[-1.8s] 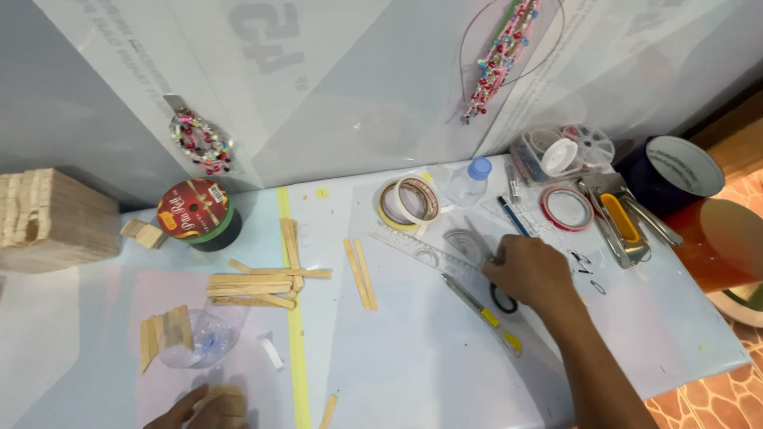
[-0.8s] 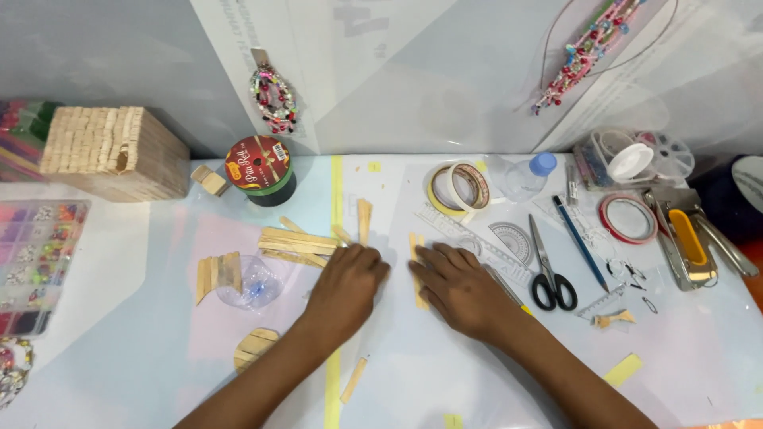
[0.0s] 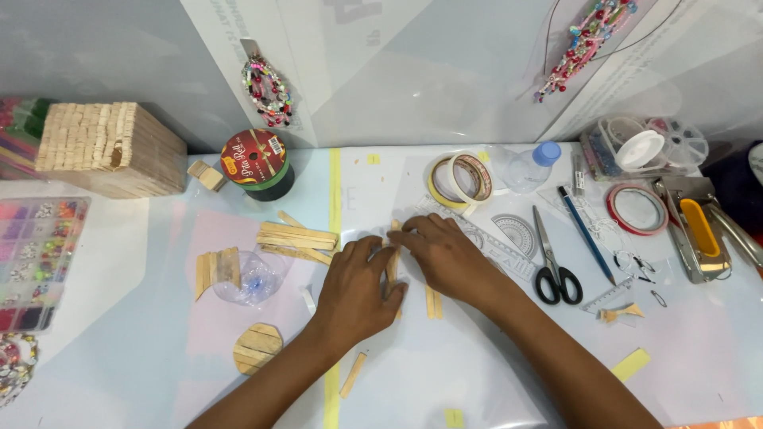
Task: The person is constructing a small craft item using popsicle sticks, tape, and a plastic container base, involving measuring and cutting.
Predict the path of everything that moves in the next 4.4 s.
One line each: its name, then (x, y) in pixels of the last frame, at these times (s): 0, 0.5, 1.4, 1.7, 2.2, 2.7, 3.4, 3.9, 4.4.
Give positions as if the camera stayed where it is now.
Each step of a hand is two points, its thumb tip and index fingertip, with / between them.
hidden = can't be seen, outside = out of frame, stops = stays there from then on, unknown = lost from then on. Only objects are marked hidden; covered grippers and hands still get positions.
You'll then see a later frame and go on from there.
wooden popsicle stick: (392, 257) (386, 251) (434, 212) (415, 233) (402, 230) (398, 229) (421, 235) (404, 235) (413, 276)
wooden popsicle stick: (395, 257) (389, 250) (436, 215) (419, 235) (437, 224) (457, 233) (463, 248) (475, 208) (452, 275)
wooden popsicle stick: hidden hidden (409, 227) hidden hidden hidden hidden hidden (400, 213)
wooden popsicle stick: hidden hidden (411, 225) hidden hidden hidden hidden hidden (402, 212)
left hand: (400, 285)/(390, 251) (363, 270)/(368, 249) (396, 259)/(394, 239) (425, 231)/(423, 243) (410, 230)/(414, 217) (405, 230)/(415, 226) (399, 254)/(431, 219) (408, 230)/(416, 239) (414, 273)/(408, 260)
right hand: (412, 248)/(396, 241) (406, 238)/(406, 239) (450, 246)/(443, 242) (434, 262)/(431, 252) (439, 247)/(431, 250) (446, 241)/(452, 236) (473, 227)/(472, 238) (469, 229)/(470, 218) (465, 294)/(459, 263)

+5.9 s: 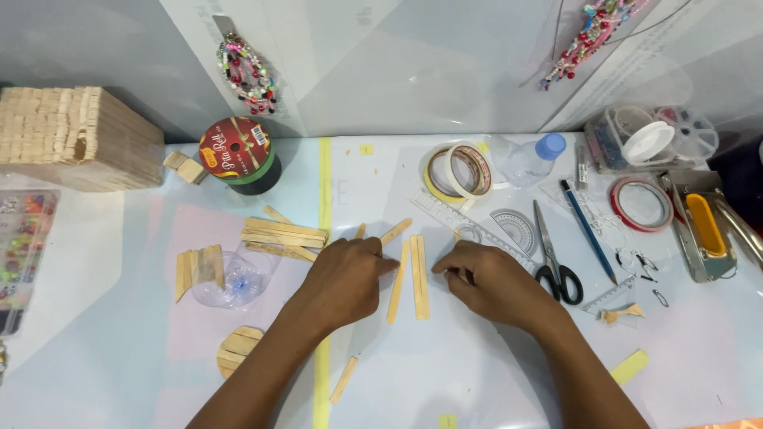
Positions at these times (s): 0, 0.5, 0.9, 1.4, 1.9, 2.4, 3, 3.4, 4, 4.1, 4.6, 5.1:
wooden popsicle stick: (398, 282) (401, 284) (405, 283) (411, 281) stops
wooden popsicle stick: (458, 236) (461, 288) (451, 274) (436, 274) stops
left hand: (369, 275)/(386, 270) (346, 327)/(361, 333) (400, 295)/(410, 256) (417, 299)/(420, 255) (423, 298)/(428, 259) (421, 307)/(420, 259) (419, 310)/(419, 255) (423, 310)/(428, 264) (419, 307)/(416, 261) (418, 307)/(417, 261) stops
right hand: (455, 277)/(437, 277) (463, 269)/(443, 248) (467, 289)/(447, 246) (443, 296)/(432, 246) (440, 291)/(432, 246) (434, 290)/(428, 241) (433, 293)/(426, 240) (436, 300)/(429, 239) (431, 295)/(424, 246) (430, 294)/(424, 247) (441, 293)/(431, 243) (439, 302)/(427, 252)

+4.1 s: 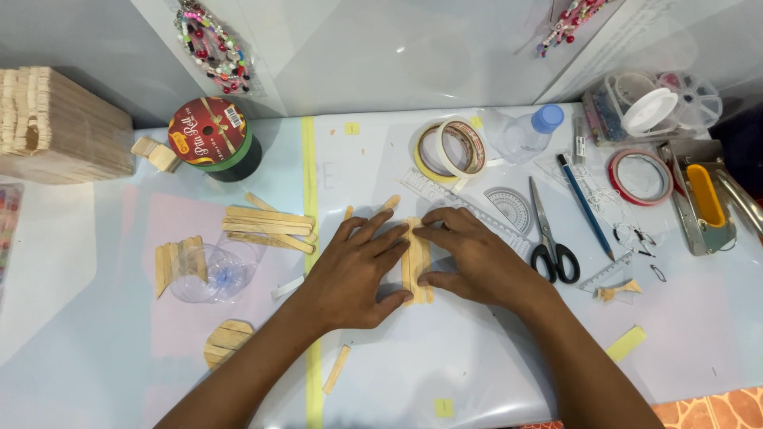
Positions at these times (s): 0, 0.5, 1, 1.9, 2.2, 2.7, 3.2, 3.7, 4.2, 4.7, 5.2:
wooden popsicle stick: (407, 266) (405, 266) (403, 267) (396, 288) stops
wooden popsicle stick: (427, 260) (427, 261) (425, 262) (422, 276) stops
wooden popsicle stick: (390, 204) (390, 204) (390, 204) (370, 213) (366, 218) (381, 215) (418, 253) (422, 250) (422, 239) (413, 228) (386, 228)
wooden popsicle stick: (391, 203) (391, 203) (391, 203) (373, 212) (369, 216) (383, 212) (422, 251) (426, 249) (426, 239) (432, 241) (467, 205)
left hand: (411, 294)/(408, 246) (409, 293)/(413, 247) (408, 293)/(413, 249) (349, 240)/(356, 226) (341, 242)/(343, 218) (355, 241)/(353, 211) (405, 267)/(407, 236) (406, 264)/(409, 238) (401, 255)/(403, 231) (400, 248)/(399, 227) (381, 237)/(382, 229)
right hand: (423, 280)/(416, 231) (434, 279)/(423, 227) (432, 288)/(419, 237) (441, 251)/(429, 222) (439, 250)/(427, 223) (430, 249)/(424, 229) (427, 239)/(427, 253) (431, 239)/(428, 243) (432, 235)/(431, 217) (441, 227)/(448, 226) (461, 240)/(463, 254)

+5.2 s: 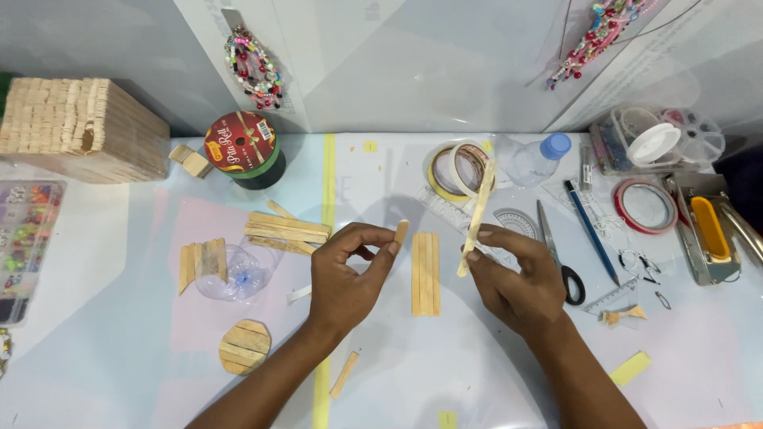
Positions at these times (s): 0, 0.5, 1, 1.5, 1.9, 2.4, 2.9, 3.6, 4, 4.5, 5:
wooden popsicle stick: (399, 236) (420, 283) (404, 257) (395, 271) (390, 276) (400, 275) stops
wooden popsicle stick: (476, 218) (492, 213) (464, 248) (457, 270) (459, 273) (450, 274) (443, 273) stops
left hand: (394, 244)/(395, 237) (406, 270)/(416, 276) (387, 249)/(399, 252) (382, 268)/(395, 269) (384, 283)/(391, 257) (396, 294)/(402, 253) (400, 290)/(409, 247) (402, 289)/(409, 250) (313, 241)/(333, 221) (315, 229)/(331, 223) (327, 221)/(338, 208)
right hand: (469, 250)/(470, 263) (490, 240)/(486, 252) (472, 271)/(473, 269) (469, 293)/(461, 291) (473, 284)/(461, 246) (456, 300)/(444, 251) (451, 298)/(441, 249) (448, 299)/(438, 249) (466, 269)/(456, 233) (465, 262)/(455, 233) (456, 262)/(449, 239)

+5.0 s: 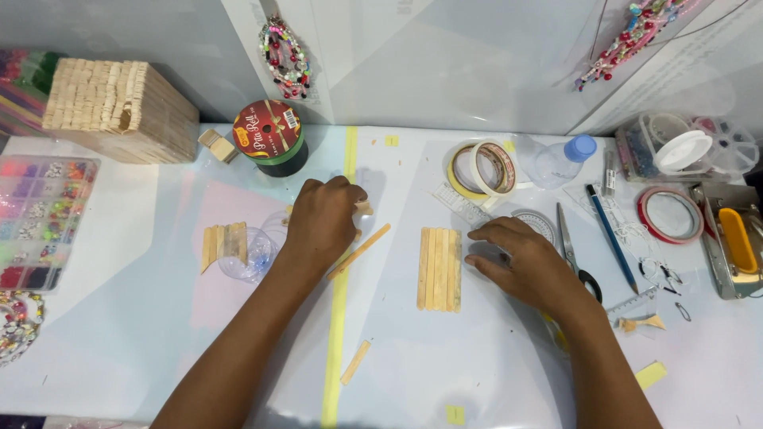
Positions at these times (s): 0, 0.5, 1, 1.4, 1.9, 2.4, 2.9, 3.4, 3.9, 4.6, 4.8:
wooden popsicle stick: (362, 206) (368, 198) (371, 195) (395, 206) (402, 264) (407, 267) (411, 269) (415, 271) (415, 276) (416, 279) (416, 288)
left hand: (347, 212)/(358, 199) (355, 203)/(366, 189) (359, 198)/(369, 188) (391, 219)/(395, 190) (399, 251)/(405, 218) (400, 279)/(411, 249) (409, 282)/(413, 252) (419, 287)/(424, 250) (423, 295)/(429, 254) (427, 297)/(431, 253) (435, 302)/(440, 260)
right hand: (474, 259)/(467, 235) (470, 259)/(466, 237) (468, 259)/(466, 238) (471, 256)/(465, 237) (472, 256)/(466, 238) (462, 274)/(454, 241) (454, 289)/(446, 248) (454, 285)/(447, 247) (443, 289)/(437, 256) (449, 283)/(440, 251) (460, 280)/(451, 244)

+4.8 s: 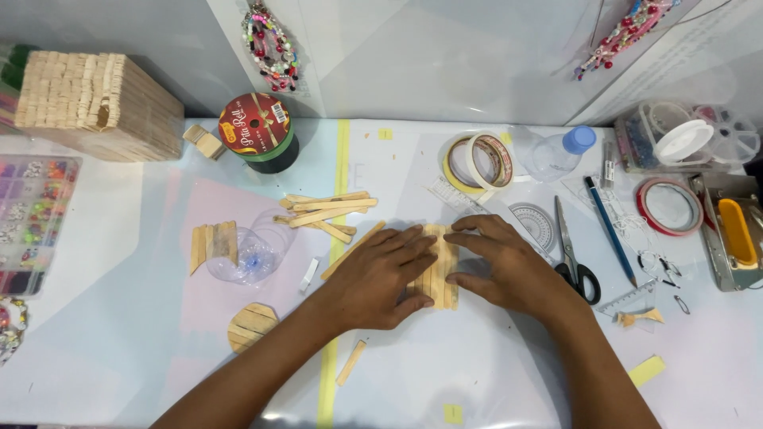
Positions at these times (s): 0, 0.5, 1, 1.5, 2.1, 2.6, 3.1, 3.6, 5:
wooden popsicle stick: (411, 287) (410, 290) (411, 287) (411, 266) stops
wooden popsicle stick: hidden hidden hidden (360, 202) (351, 181) (392, 257) (394, 259) (399, 264) (402, 267)
left hand: (431, 302)/(435, 257) (435, 305)/(435, 264) (434, 299)/(438, 260) (342, 217)/(345, 204) (353, 197)/(355, 188) (389, 249)/(386, 214) (388, 263)/(397, 236) (395, 270)/(401, 244) (400, 269)/(408, 254)
right hand: (456, 278)/(446, 241) (450, 284)/(441, 248) (450, 284)/(441, 248) (456, 266)/(450, 239) (456, 263)/(450, 238) (458, 260)/(452, 238) (454, 277)/(446, 241) (448, 280)/(441, 244) (454, 272)/(444, 242)

